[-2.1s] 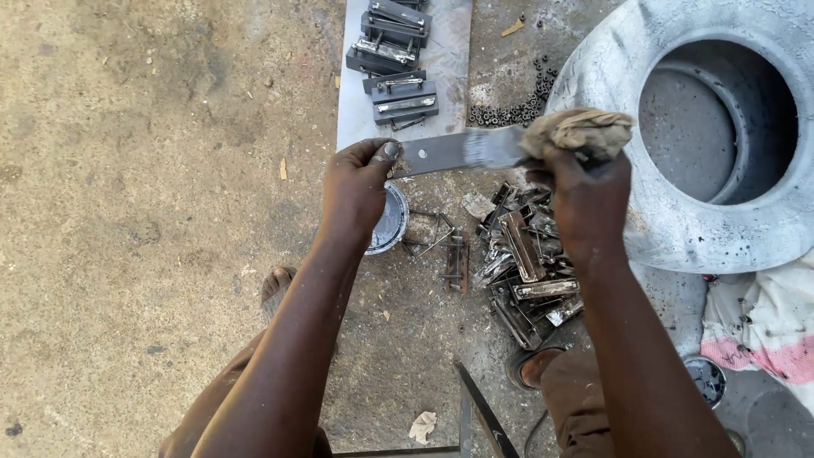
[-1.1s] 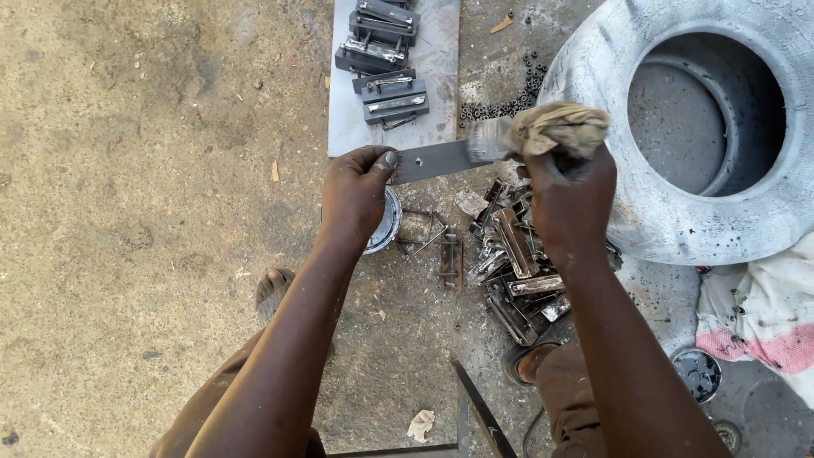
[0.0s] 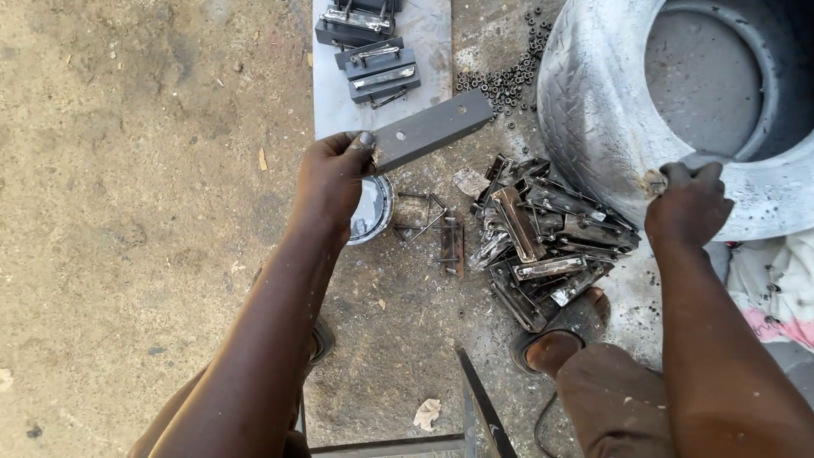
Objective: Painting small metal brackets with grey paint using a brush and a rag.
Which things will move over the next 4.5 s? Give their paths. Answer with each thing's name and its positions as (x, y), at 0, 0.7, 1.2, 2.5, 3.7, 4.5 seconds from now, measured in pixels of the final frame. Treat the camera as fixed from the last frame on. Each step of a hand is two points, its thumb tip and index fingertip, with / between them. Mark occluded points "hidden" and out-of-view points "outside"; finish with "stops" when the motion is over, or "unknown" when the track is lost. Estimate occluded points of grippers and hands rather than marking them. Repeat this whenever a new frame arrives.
grey metal angle bracket: (430, 130) (403, 99) (372, 96) (360, 81) (424, 92) (459, 122)
metal strip with two bolts: (427, 225) (427, 225) (427, 225) (432, 205) (538, 142) (503, 144)
left hand: (373, 136)/(380, 151) (377, 138)/(377, 134) (344, 143)/(349, 138) (325, 132)/(331, 123) (387, 165)/(386, 138) (417, 165)/(420, 149)
right hand: (671, 201)/(665, 171) (447, 226)/(449, 225) (426, 241)/(431, 250) (442, 227)/(438, 222) (581, 132)/(570, 125) (546, 129)/(528, 126)

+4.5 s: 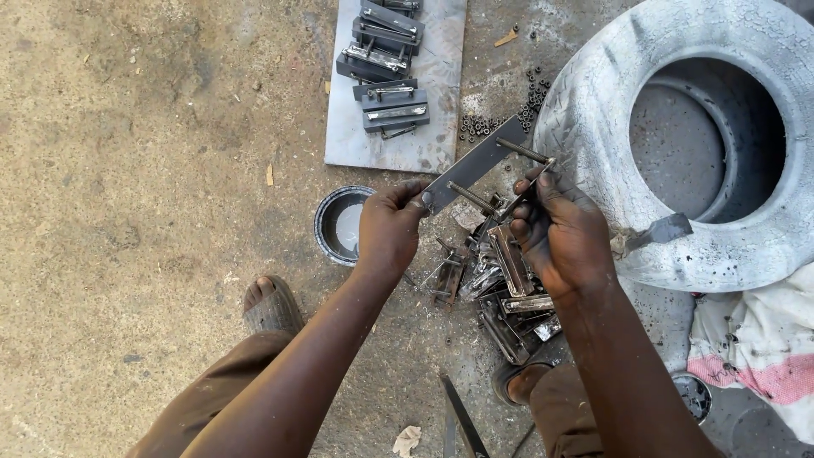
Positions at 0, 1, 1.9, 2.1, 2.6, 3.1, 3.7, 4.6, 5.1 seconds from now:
grey metal angle bracket: (472, 165) (475, 177) (420, 154) (430, 152) (441, 133) (452, 148) (464, 156) (472, 161) (472, 171)
metal strip with two bolts: (519, 193) (480, 170) (412, 139) (421, 138) (427, 118) (440, 133) (453, 144) (467, 153) (466, 161)
metal strip with two bolts: (430, 270) (430, 270) (451, 263) (450, 265) (492, 242) (519, 191) (509, 193) (505, 190) (491, 189)
left hand: (431, 198)/(434, 184) (431, 202)/(439, 193) (389, 189)/(393, 188) (392, 187)/(396, 184) (392, 175)/(401, 168) (401, 186)/(407, 178) (413, 192)/(420, 184) (425, 197)/(434, 186) (430, 211)/(438, 193)
right hand: (547, 181)/(532, 175) (547, 156)/(542, 173) (440, 279)/(440, 286) (436, 277)/(442, 275) (494, 236)/(508, 225) (532, 173)/(510, 174) (520, 177)/(501, 179) (514, 176)/(524, 179) (506, 178)/(514, 184)

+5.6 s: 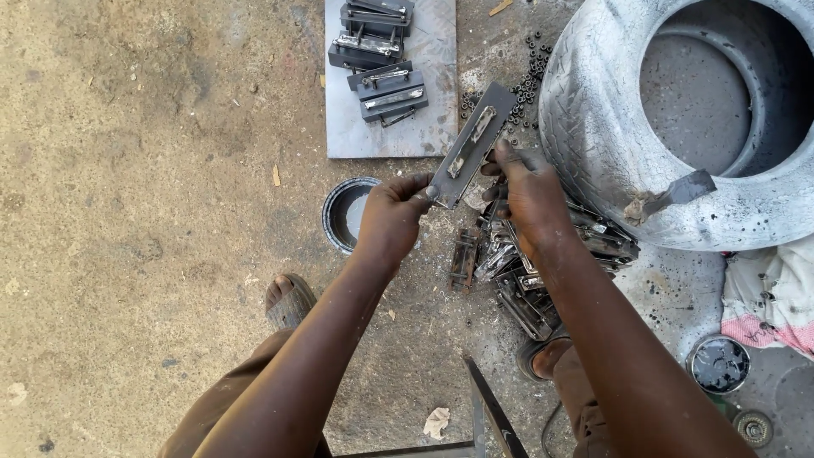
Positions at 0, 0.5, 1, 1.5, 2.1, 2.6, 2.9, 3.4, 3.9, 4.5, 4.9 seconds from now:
grey metal angle bracket: (472, 145) (481, 152) (466, 177) (449, 226) (440, 223) (434, 187) (410, 182) (383, 185) (411, 196) (408, 200) (398, 192)
paintbrush with rag-wrapped handle: (669, 197) (669, 197) (669, 197) (669, 197) (669, 197) (669, 196) (621, 133) (514, 148) (521, 159) (509, 173) (531, 155)
metal strip with two bolts: (472, 141) (489, 147) (465, 167) (449, 235) (448, 231) (440, 195) (418, 190) (397, 190) (421, 200) (418, 201) (407, 187)
metal strip with two bolts: (490, 165) hidden hidden hidden (453, 208) (441, 169) (417, 163) (391, 163) (417, 175) (414, 178) (403, 164)
left hand: (437, 195)/(445, 179) (449, 198)/(454, 184) (451, 218)/(448, 223) (434, 246)/(434, 202) (434, 245)/(429, 218) (420, 207)/(415, 188) (392, 202)/(387, 184) (384, 210)/(372, 182) (414, 218)/(396, 189) (405, 219)/(394, 192) (401, 206)/(389, 185)
right hand: (501, 142)/(494, 160) (474, 153)/(487, 170) (460, 190)/(490, 168) (454, 243)/(452, 209) (532, 202)/(539, 168) (667, 212)/(656, 205) (604, 149)/(627, 135) (520, 155)/(528, 146) (521, 168)/(536, 147) (515, 189)/(520, 172) (532, 162)/(539, 147)

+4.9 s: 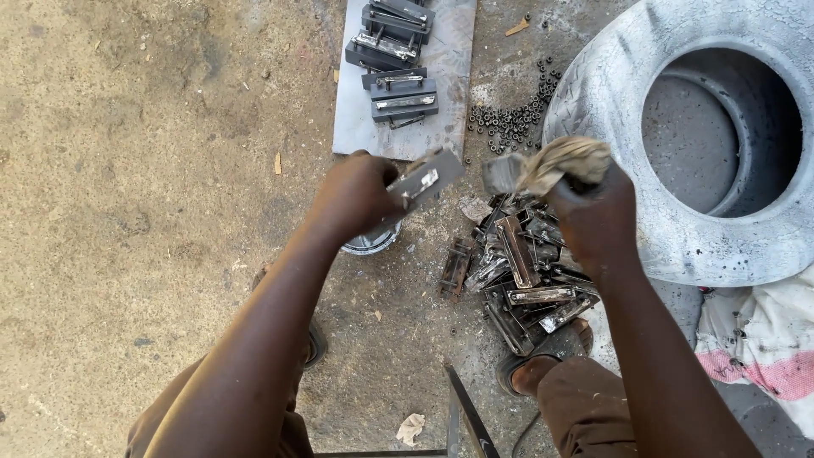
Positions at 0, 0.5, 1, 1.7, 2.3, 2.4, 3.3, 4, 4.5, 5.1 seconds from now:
grey metal angle bracket: (410, 191) (392, 140) (320, 76) (320, 72) (376, 96) (384, 110) (441, 164) (435, 169) (435, 167) (442, 167)
paintbrush with rag-wrapped handle: (544, 169) (567, 146) (375, 193) (372, 200) (485, 160) (573, 115) (615, 71) (618, 76) (621, 79) (610, 83)
metal strip with two bolts: (418, 187) (382, 142) (292, 77) (302, 64) (349, 93) (358, 103) (416, 160) (410, 161) (410, 159) (417, 162)
metal strip with two bolts: (417, 164) (419, 149) (343, 154) (354, 149) (393, 97) (400, 109) (450, 169) (445, 171) (443, 172) (450, 174)
left hand: (412, 205)/(400, 183) (393, 137)/(394, 147) (291, 94)/(308, 92) (299, 85)/(324, 85) (343, 107)/(363, 106) (354, 121)/(377, 111) (410, 173)/(423, 170) (402, 173)/(415, 175) (401, 174)/(414, 171) (414, 179)/(427, 172)
right hand: (545, 176)/(553, 163) (568, 149)/(574, 139) (379, 202)/(388, 188) (375, 210)/(393, 203) (500, 141)/(512, 144) (588, 121)/(594, 124) (576, 83)/(591, 70) (576, 82)/(575, 71) (570, 91)/(592, 64) (568, 85)/(564, 82)

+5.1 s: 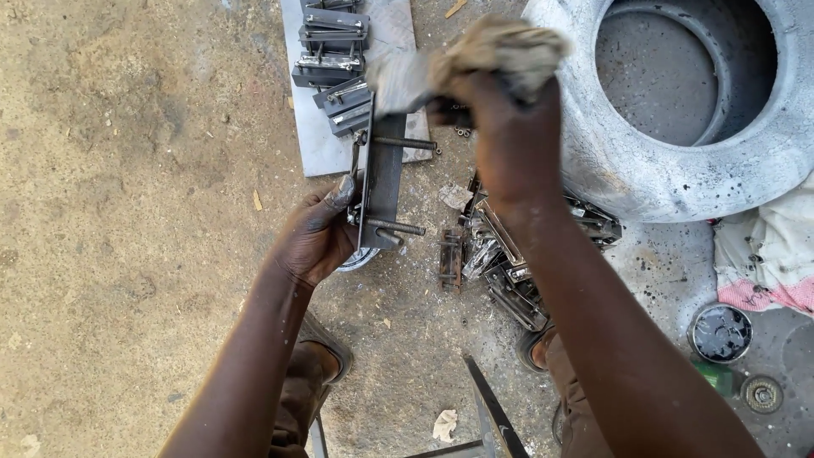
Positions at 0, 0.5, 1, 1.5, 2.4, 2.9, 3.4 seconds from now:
grey metal angle bracket: (380, 174) (377, 181) (357, 170) (354, 170) (381, 206) (383, 210) (401, 232)
paintbrush with rag-wrapped handle: (460, 69) (458, 89) (470, 108) (462, 119) (412, 169) (404, 201) (405, 222)
metal strip with two bolts: (355, 176) (378, 180) (365, 176) (367, 177) (387, 214) (383, 220) hidden
metal strip with two bolts: (390, 178) (361, 169) (351, 154) (355, 150) hidden hidden hidden
left hand: (355, 193)/(368, 182) (370, 196)/(353, 167) (356, 193)/(340, 155) (359, 193)/(345, 154) (381, 227)/(374, 194) (381, 233)/(371, 199) (387, 236)/(388, 207)
right hand: (452, 71)/(448, 69) (452, 100)/(451, 66) (470, 108)/(466, 95) (471, 118)/(460, 106) (415, 191)/(421, 171) (407, 226)/(394, 183) (412, 252)/(401, 198)

